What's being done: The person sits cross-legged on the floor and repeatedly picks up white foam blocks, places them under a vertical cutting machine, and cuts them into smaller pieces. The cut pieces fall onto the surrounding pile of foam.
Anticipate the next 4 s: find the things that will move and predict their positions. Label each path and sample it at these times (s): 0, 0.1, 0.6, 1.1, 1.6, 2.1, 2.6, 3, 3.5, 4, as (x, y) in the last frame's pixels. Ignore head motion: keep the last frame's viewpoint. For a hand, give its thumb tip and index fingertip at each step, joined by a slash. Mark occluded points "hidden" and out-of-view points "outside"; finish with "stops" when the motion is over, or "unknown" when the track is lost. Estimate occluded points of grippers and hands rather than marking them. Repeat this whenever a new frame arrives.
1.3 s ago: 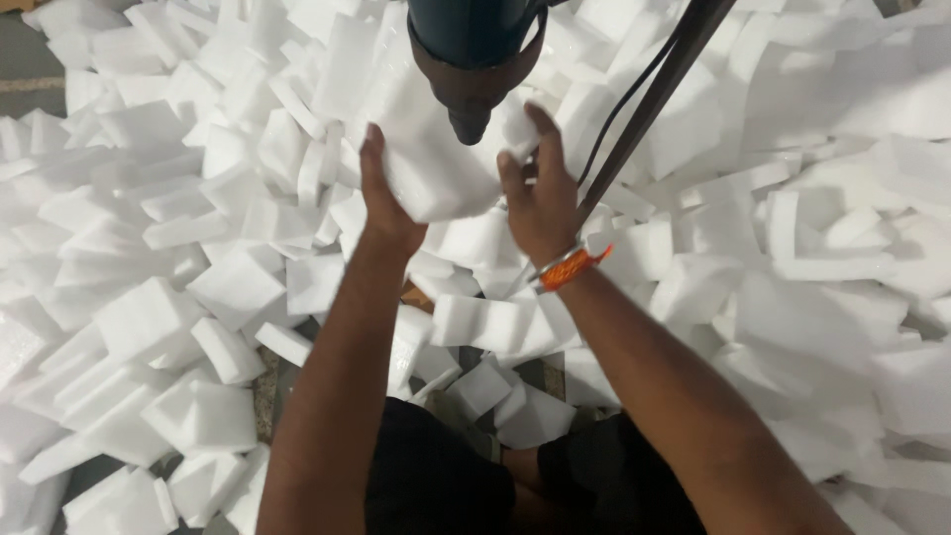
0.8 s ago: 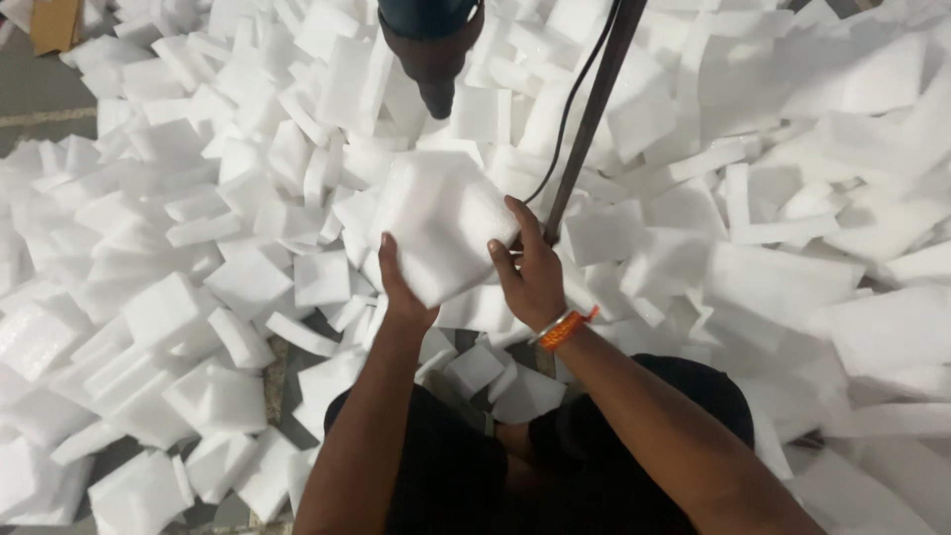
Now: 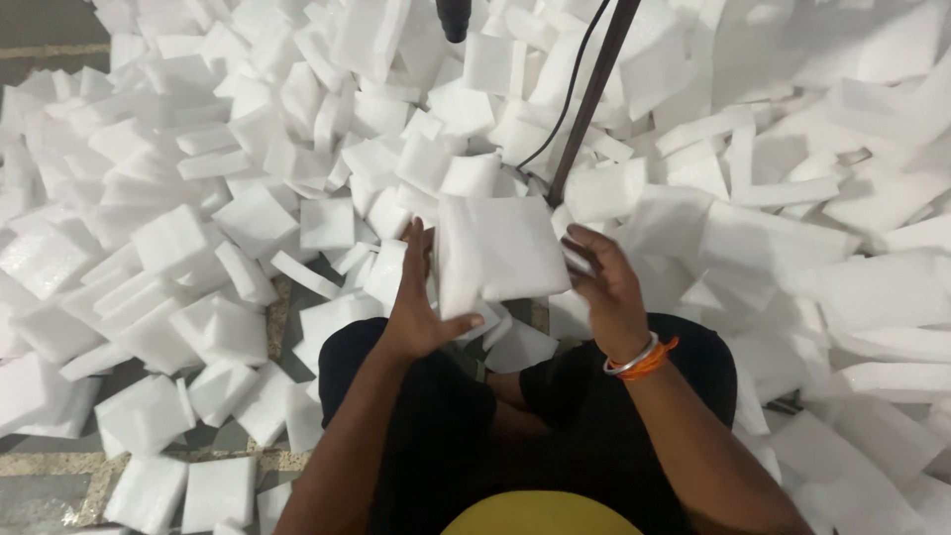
white foam corner block: (498, 251) (500, 253) (498, 190) (473, 55) (480, 50) (488, 152) (486, 221) (507, 206) (483, 136) (491, 80)
left hand: (481, 324)/(419, 223) (491, 332)/(424, 225) (463, 213)/(448, 182) (422, 58)/(420, 44) (417, 62)/(421, 44) (442, 173)/(428, 142) (476, 276)/(423, 190) (452, 208)/(456, 195) (460, 135)/(430, 85) (430, 24)/(435, 17)
right hand: (571, 278)/(568, 241) (576, 260)/(566, 235) (530, 203)/(545, 163) (512, 38)/(509, 15) (519, 49)/(519, 22) (520, 167)/(537, 132) (548, 197)/(529, 195) (560, 154)/(551, 159) (533, 74)/(523, 90) outside

